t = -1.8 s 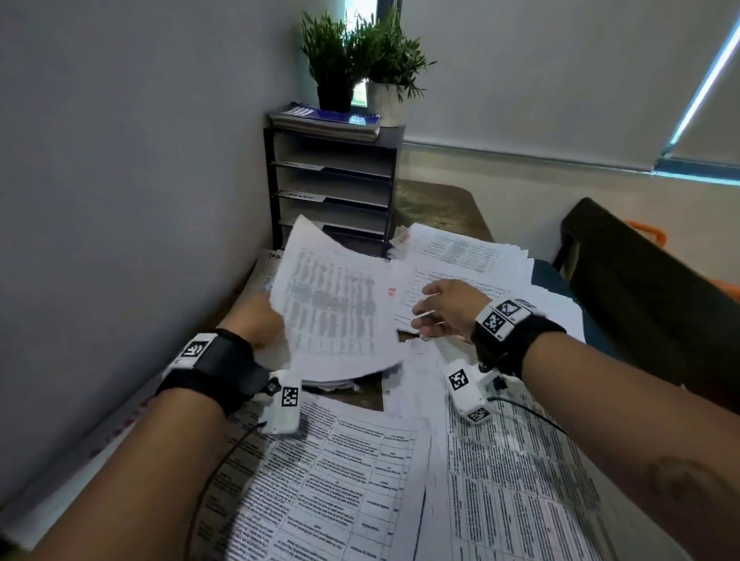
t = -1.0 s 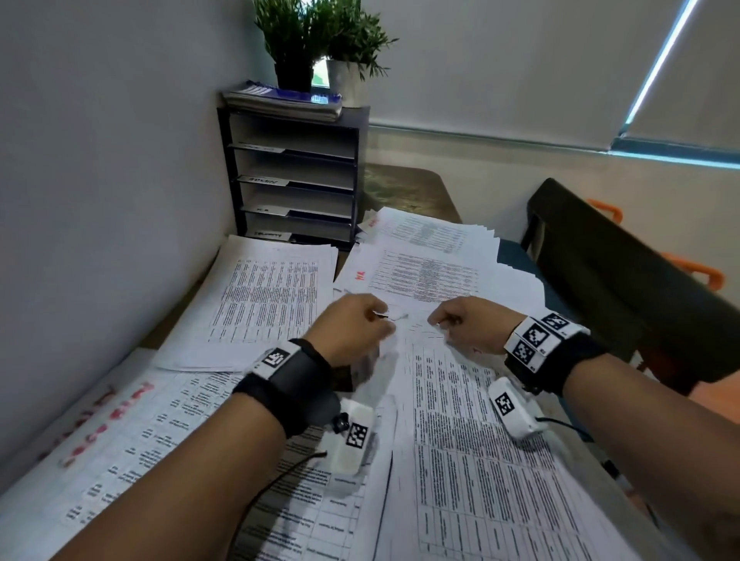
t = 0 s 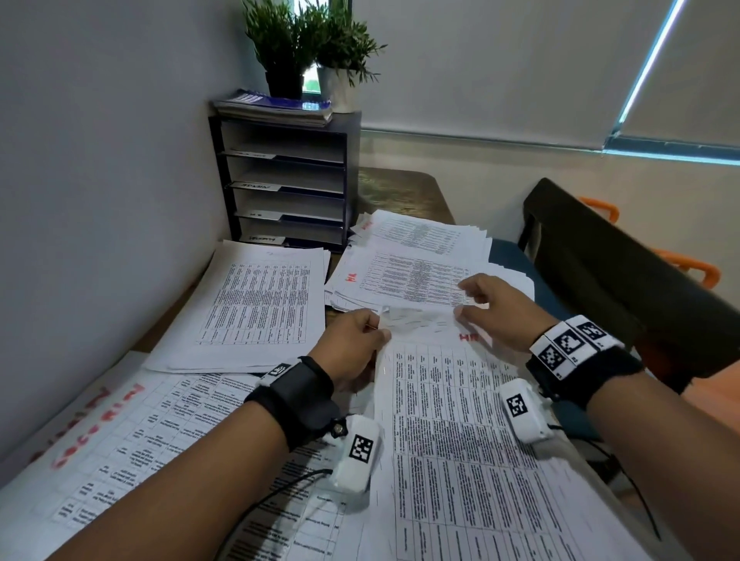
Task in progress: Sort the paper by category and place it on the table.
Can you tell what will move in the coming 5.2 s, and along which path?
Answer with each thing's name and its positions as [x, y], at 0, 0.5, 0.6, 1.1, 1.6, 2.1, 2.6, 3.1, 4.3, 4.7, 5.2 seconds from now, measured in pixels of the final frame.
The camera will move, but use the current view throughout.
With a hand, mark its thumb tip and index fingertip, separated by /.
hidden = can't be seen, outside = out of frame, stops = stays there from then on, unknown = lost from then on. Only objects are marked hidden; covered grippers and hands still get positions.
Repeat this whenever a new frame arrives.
printed sheet with red HR label: [462, 440] [405, 307] [396, 284] [417, 257] [420, 263] [423, 247] [416, 279] stops
printed sheet with red SECURITY label: hidden [472, 404] [472, 404] [472, 404] [472, 404] [472, 404] [472, 404] [431, 359] [374, 264] [172, 374] [177, 412]
left hand: [387, 331]/[379, 341] [312, 291]/[313, 283] [323, 292]/[304, 284] [374, 281]/[362, 279] [385, 322]/[387, 330] [383, 322]/[372, 339] [384, 312]/[367, 331] [343, 287]/[352, 289] [303, 231]/[272, 210] [326, 350]/[338, 349] [387, 332]/[378, 315]
right hand: [456, 308]/[459, 286] [475, 288]/[489, 274] [479, 288]/[492, 280] [495, 282]/[490, 269] [504, 264]/[499, 263] [501, 267]/[492, 256] [484, 266]/[490, 262] [461, 288]/[456, 299] [459, 293]/[452, 286] [362, 345]/[358, 349] [455, 329]/[440, 319]

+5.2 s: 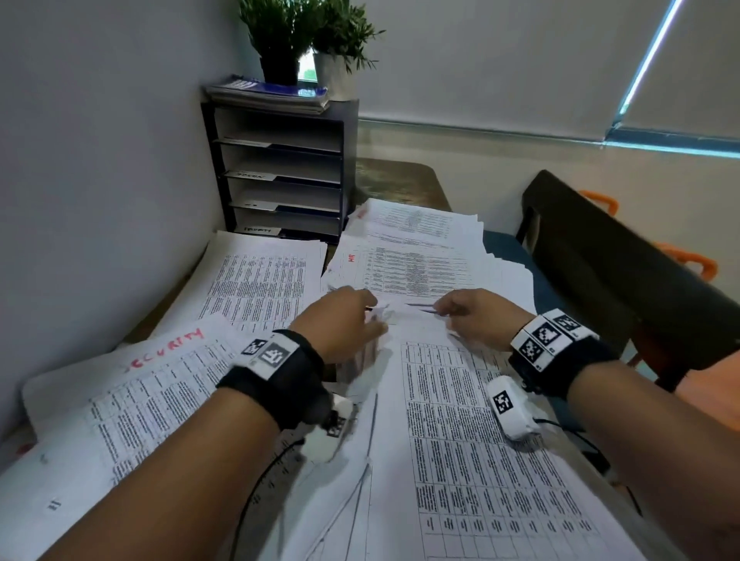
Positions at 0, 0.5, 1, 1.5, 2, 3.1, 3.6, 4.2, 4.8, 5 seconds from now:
printed sheet with red SECURITY label: [162, 399] [162, 399] [162, 399] [162, 399] [162, 399] [162, 399] [216, 440] [230, 448] [172, 433] [172, 433]
printed sheet with faint label: [480, 434] [480, 434] [494, 446] [478, 398] [450, 314] [278, 289] stops
left hand: [384, 323]/[375, 307] [386, 336]/[387, 324] [412, 307]/[399, 299] [419, 349]/[429, 340] [375, 329]/[388, 314] [188, 343]/[164, 353] [112, 353]/[92, 343] [66, 447]/[53, 436] [380, 329]/[354, 321] [396, 346]/[372, 324]
right hand: [453, 320]/[437, 311] [500, 317]/[491, 309] [525, 358]/[526, 338] [538, 351]/[527, 343] [503, 367]/[492, 354] [494, 378]/[482, 380] [498, 392]/[483, 379] [485, 360]/[471, 361] [501, 378]/[495, 364] [508, 367]/[510, 353]

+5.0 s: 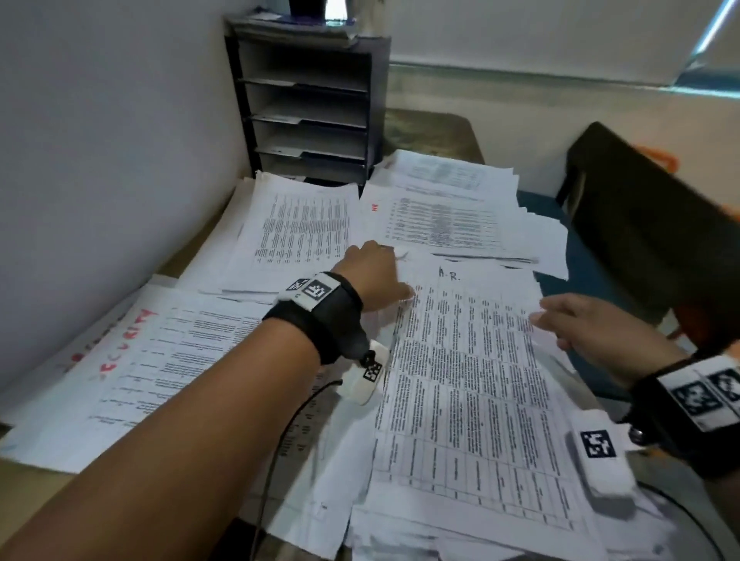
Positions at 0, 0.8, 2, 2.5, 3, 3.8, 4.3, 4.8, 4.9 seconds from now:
printed sheet with black H.R. label: [468, 387] [460, 376] [452, 173] [449, 211] stops
printed sheet with black TASKLIST label: hidden hidden [485, 382] [485, 382] [496, 379] [472, 276] [454, 224] [298, 228] [294, 225]
left hand: [413, 289]/[390, 269] [404, 251]/[401, 257] [405, 234]/[399, 239] [406, 296]/[404, 261] [430, 232]/[423, 235] [388, 246]/[389, 254] [425, 287]/[429, 289] [236, 239]/[225, 225] [233, 244]/[211, 225]
right hand: [528, 315]/[533, 304] [524, 304]/[534, 287] [526, 231]/[520, 217] [529, 225]/[550, 210] [550, 283]/[557, 277] [558, 297]/[548, 290] [533, 302]/[529, 296] [524, 309]/[519, 300] [526, 310]/[524, 298]

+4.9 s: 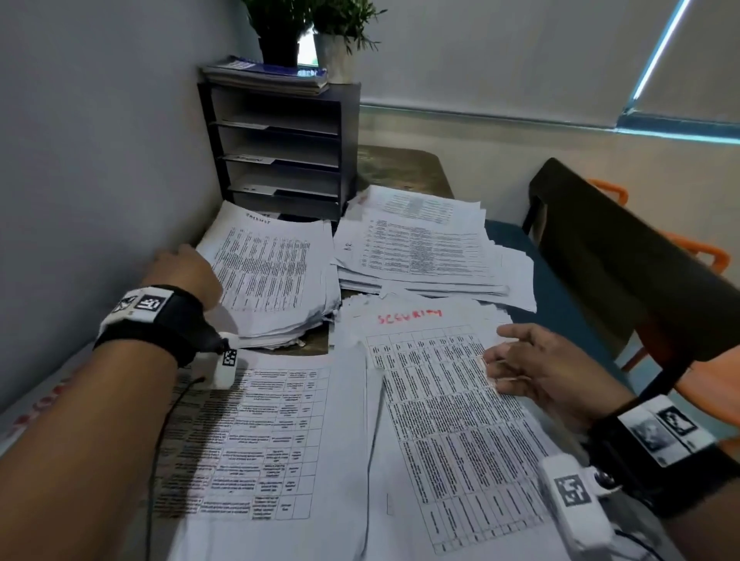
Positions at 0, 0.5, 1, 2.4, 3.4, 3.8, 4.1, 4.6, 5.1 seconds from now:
printed sheet with red SECURITY label: [453, 426] [453, 426] [453, 426] [304, 414] [160, 378] stops
printed sheet with black TASKLIST label: hidden hidden hidden [471, 467] [466, 411] [474, 362] [445, 284] [353, 246] [275, 269]
left hand: [203, 285]/[180, 266] [370, 345]/[359, 329] [363, 322]/[366, 302] [320, 202]/[300, 176] [389, 294]/[381, 294] [414, 325]/[397, 335] [381, 281]/[393, 274] [300, 275]/[312, 262] [221, 277]/[192, 282]
right hand: [498, 346]/[495, 333] [496, 350]/[493, 334] [493, 352]/[489, 339] [349, 324]/[341, 322] [507, 342]/[504, 329] [530, 326]/[517, 315] [510, 340]/[493, 325] [500, 346]/[492, 339] [498, 354]/[486, 352]

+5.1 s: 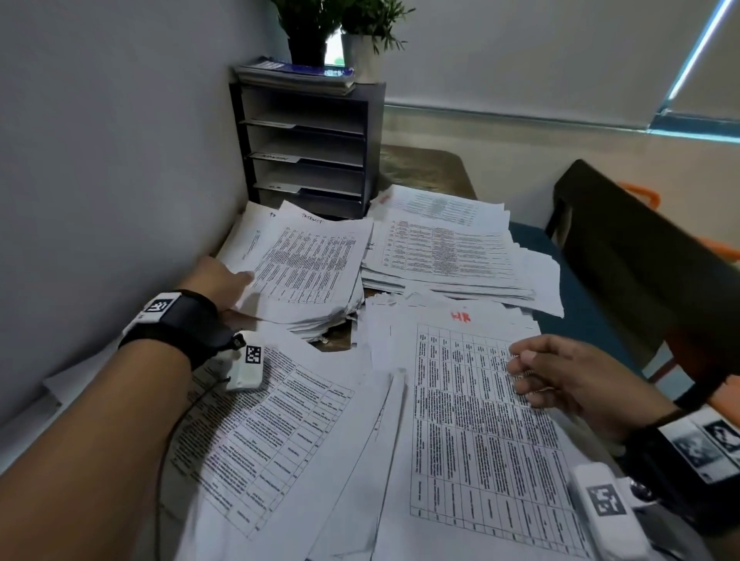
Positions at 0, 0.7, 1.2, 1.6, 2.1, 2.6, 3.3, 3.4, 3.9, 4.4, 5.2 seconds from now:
printed sheet with red SECURITY label: [260, 434] [260, 424] [262, 429] [254, 419] [196, 378] stops
printed sheet with red HR label: [486, 428] [486, 428] [486, 428] [486, 428] [486, 428] [486, 428] [480, 408] [476, 400] [429, 265] [465, 208] [445, 258]
left hand: [248, 272]/[221, 276] [243, 351]/[202, 314] [255, 346]/[196, 324] [211, 363]/[169, 343] [430, 326]/[417, 295] [408, 305]/[407, 298] [408, 311]/[414, 318] [406, 302]/[409, 306] [339, 258]/[341, 256] [405, 313]/[389, 303] [421, 349]/[415, 306]
right hand: [524, 358]/[512, 356] [523, 358]/[512, 357] [517, 355]/[511, 357] [530, 356]/[520, 356] [525, 358]/[518, 356] [523, 360]/[515, 359] [536, 342]/[543, 323] [536, 343]/[544, 323] [534, 320]/[532, 313] [534, 241]/[539, 241] [515, 332]/[520, 325]

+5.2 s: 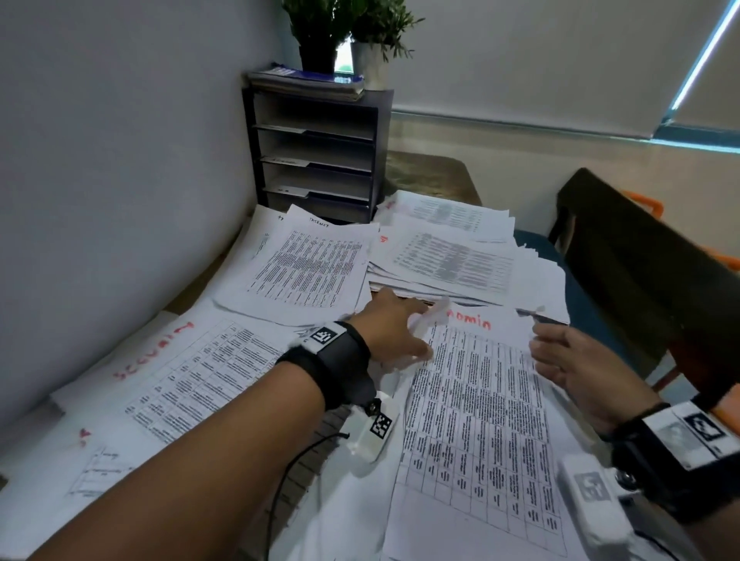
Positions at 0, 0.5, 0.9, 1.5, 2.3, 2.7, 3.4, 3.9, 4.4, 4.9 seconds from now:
printed sheet with red ADMIN label: [480, 422] [487, 320] [437, 245] [462, 189] [440, 205] [458, 212] stops
printed sheet with red SECURITY label: hidden [476, 433] [476, 433] [476, 433] [476, 433] [476, 433] [476, 433] [471, 368] [437, 296] [355, 400]
left hand: [430, 353]/[424, 310] [400, 274]/[409, 272] [361, 252]/[360, 250] [408, 260]/[408, 270] [412, 269]/[413, 275] [425, 276]/[422, 280] [399, 321]/[406, 303] [404, 249]/[389, 254] [356, 222]/[348, 188] [409, 310]/[417, 323]
right hand: [524, 336]/[528, 330] [551, 333]/[566, 316] [513, 315]/[503, 300] [531, 250]/[539, 244] [489, 210]/[489, 209] [482, 295]/[476, 292] [526, 340]/[522, 329] [541, 362]/[533, 338] [557, 337]/[544, 326] [506, 368]/[494, 355]

